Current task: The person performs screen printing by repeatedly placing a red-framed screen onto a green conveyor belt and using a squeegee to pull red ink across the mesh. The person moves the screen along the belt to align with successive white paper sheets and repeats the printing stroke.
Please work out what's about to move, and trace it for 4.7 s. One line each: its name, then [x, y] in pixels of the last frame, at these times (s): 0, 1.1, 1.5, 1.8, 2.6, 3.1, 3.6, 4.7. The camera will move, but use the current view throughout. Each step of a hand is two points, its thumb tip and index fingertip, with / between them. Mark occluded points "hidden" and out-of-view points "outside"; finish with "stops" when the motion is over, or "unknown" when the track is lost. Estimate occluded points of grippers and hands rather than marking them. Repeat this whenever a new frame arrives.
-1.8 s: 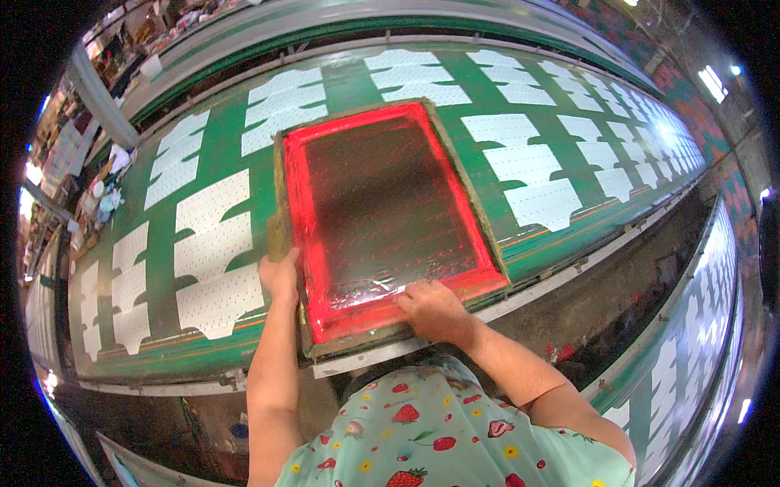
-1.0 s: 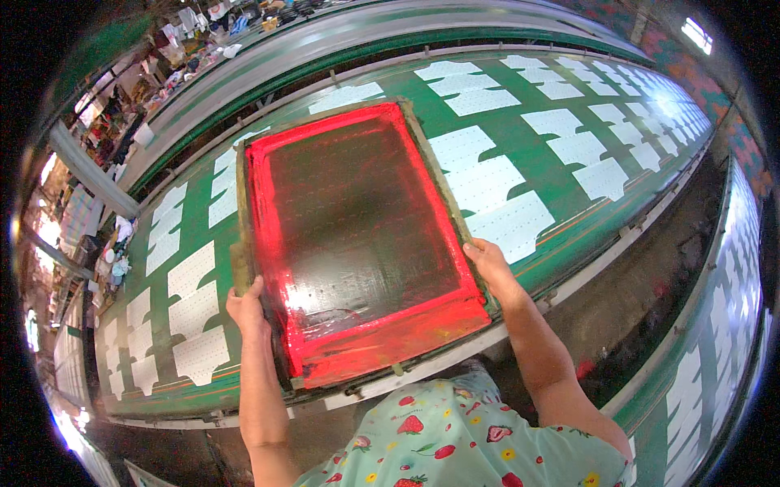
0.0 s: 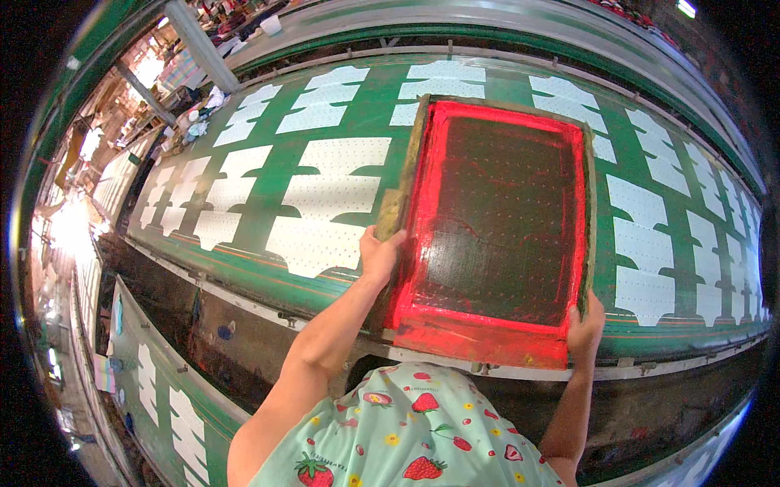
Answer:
wooden printing screen with red border: [497, 223] [495, 239] [496, 232] [497, 229] [495, 227] [498, 235] [505, 239] [615, 243]
red ink-stained squeegee: [481, 345] [492, 335] [505, 248] [509, 170] [509, 154] [505, 277] [490, 341] [601, 345]
left hand: [403, 232]/[391, 225] [400, 226]/[396, 220] [389, 228]/[393, 222] [381, 234]/[386, 229] [379, 234]/[386, 233] [386, 226]/[391, 230] [410, 228]/[397, 227] [538, 239]/[526, 232]
right hand: [571, 309]/[583, 292] [501, 339]/[490, 319] [508, 252]/[498, 235] [507, 172]/[503, 167] [511, 158]/[503, 155] [507, 281]/[494, 271] [476, 353]/[483, 329] [658, 298]/[657, 294]

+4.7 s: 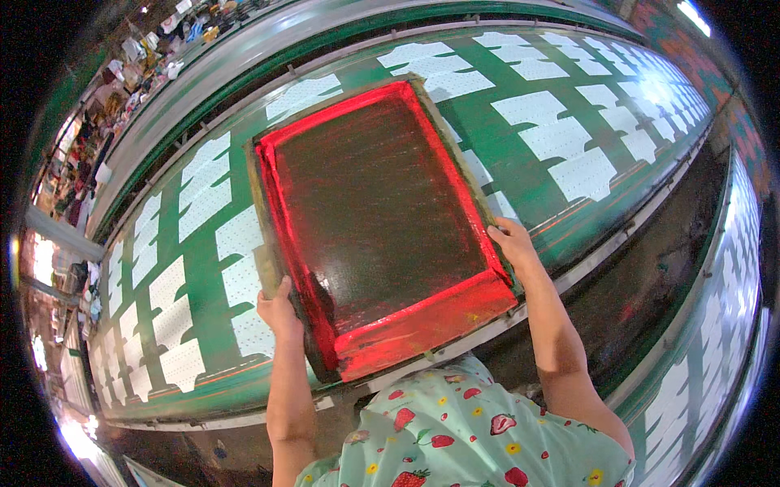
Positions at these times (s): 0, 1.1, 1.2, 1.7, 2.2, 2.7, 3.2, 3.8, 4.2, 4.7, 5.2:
wooden printing screen with red border: [375, 219] [436, 201] [432, 201] [430, 204] [431, 204] [429, 203] [429, 204] [433, 207] [440, 208] [450, 195] [507, 151]
red ink-stained squeegee: [427, 326] [489, 290] [489, 288] [494, 291] [438, 189] [399, 125] [399, 123] [464, 234] [496, 292] [492, 296] [562, 252]
left hand: [286, 277]/[278, 276] [360, 257]/[347, 261] [362, 255]/[346, 262] [353, 252]/[340, 252] [345, 264]/[338, 262] [334, 275]/[342, 279] [333, 273]/[343, 282] [340, 255]/[340, 268] [356, 254]/[342, 261] [344, 239]/[331, 241] [436, 201]/[419, 202]
right hand: [487, 228]/[490, 221] [514, 296]/[493, 285] [505, 292]/[483, 283] [507, 293]/[484, 282] [446, 193]/[427, 185] [401, 125]/[388, 122] [402, 128]/[394, 128] [472, 236]/[455, 237] [493, 301]/[482, 290] [537, 212]/[540, 196] [577, 168]/[572, 170]

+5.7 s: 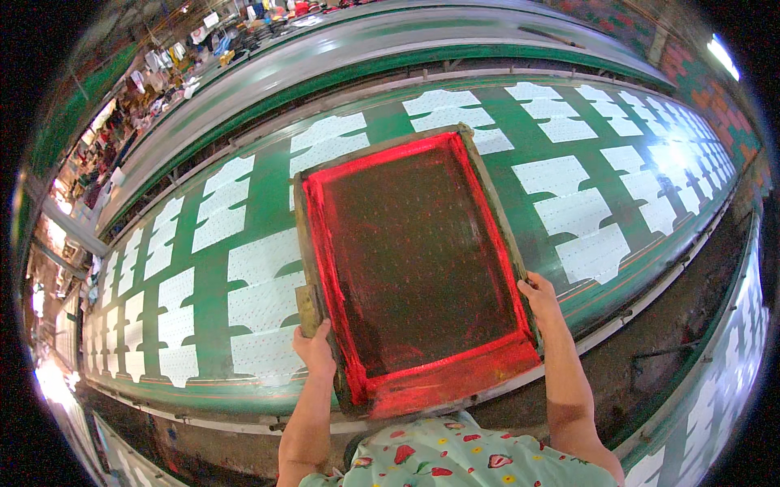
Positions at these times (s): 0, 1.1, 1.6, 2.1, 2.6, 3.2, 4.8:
wooden printing screen with red border: [412, 264] [426, 272] [430, 277] [423, 271] [422, 264] [424, 271] [453, 247]
red ink-stained squeegee: [453, 380] [466, 364] [465, 363] [435, 255] [409, 181] [419, 211] [469, 369]
left hand: [327, 320]/[316, 318] [347, 306]/[336, 307] [341, 305]/[327, 298] [332, 316]/[325, 307] [329, 324]/[323, 316] [326, 317]/[331, 330] [332, 273]/[319, 265]
right hand: [518, 283]/[518, 274] [473, 370]/[455, 358] [473, 370]/[454, 356] [439, 262]/[422, 252] [413, 182]/[399, 177] [419, 213]/[415, 211] [547, 271]/[538, 274]

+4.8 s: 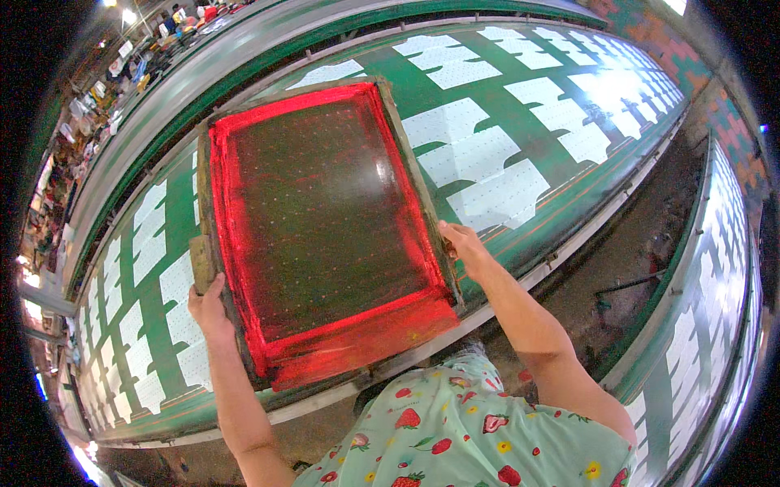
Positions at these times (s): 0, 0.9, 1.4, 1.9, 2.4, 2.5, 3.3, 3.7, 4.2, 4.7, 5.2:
wooden printing screen with red border: [322, 225] [471, 171] [470, 173] [470, 166] [472, 168] [473, 166] [464, 169] [461, 172] [468, 172] stops
red ink-stained squeegee: [366, 345] [536, 257] [529, 258] [532, 233] [531, 234] [521, 221] [430, 111] [425, 103] [462, 148] [530, 236] [511, 259]
left hand: [220, 277]/[211, 272] [406, 230]/[388, 230] [412, 222]/[394, 226] [414, 213]/[394, 224] [404, 214]/[390, 215] [404, 216]/[390, 215] [397, 232]/[385, 233] [397, 235]/[386, 237] [395, 224]/[389, 230] [405, 218]/[392, 225] [402, 206]/[386, 208]
right hand: [437, 227]/[434, 231] [555, 171]/[551, 169] [563, 243]/[549, 225] [543, 235]/[526, 231] [541, 237]/[522, 225] [531, 223]/[511, 211] [433, 113]/[423, 111] [428, 103]/[420, 103] [468, 146]/[457, 148] [532, 237]/[524, 233] [549, 202]/[547, 182]

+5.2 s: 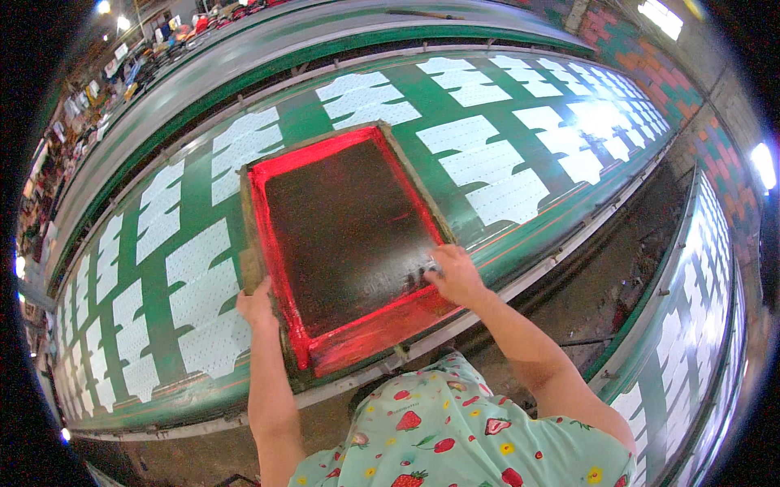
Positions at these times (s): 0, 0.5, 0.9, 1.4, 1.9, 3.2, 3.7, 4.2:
wooden printing screen with red border: [346, 241] [402, 197] [468, 176] [484, 176] stops
red ink-stained squeegee: [385, 334] [447, 297] [523, 256] [539, 251] [541, 242] [477, 155] [446, 115] [458, 127]
left hand: [268, 278]/[258, 277] [312, 238]/[296, 237] [408, 225]/[391, 226] [432, 221]/[417, 223] [436, 217]/[421, 223] [428, 219]/[416, 219] [428, 226]/[416, 227] [427, 221]/[419, 228]
right hand: [427, 279]/[430, 254] [489, 209]/[488, 205] [541, 186]/[538, 185] [553, 190]/[553, 181] [559, 243]/[546, 235] [482, 157]/[469, 149] [453, 115]/[442, 115] [462, 127]/[454, 127]

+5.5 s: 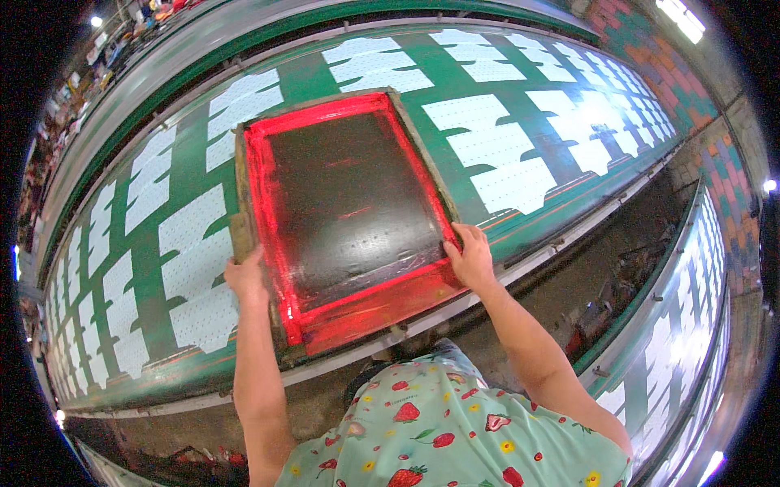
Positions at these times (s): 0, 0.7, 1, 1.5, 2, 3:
wooden printing screen with red border: [346, 215] [462, 161] [489, 156] [487, 163] [497, 160] [487, 157]
red ink-stained squeegee: [384, 309] [506, 251] [535, 240] [546, 233] [539, 219] [483, 130]
left hand: [261, 246]/[249, 246] [387, 199]/[370, 199] [429, 196]/[415, 196] [434, 197]/[421, 198] [440, 187]/[426, 192] [430, 195]/[417, 196]
right hand: [444, 248]/[452, 228] [540, 199]/[543, 190] [561, 194]/[562, 184] [564, 235]/[554, 216] [550, 223]/[535, 216] [489, 134]/[476, 127]

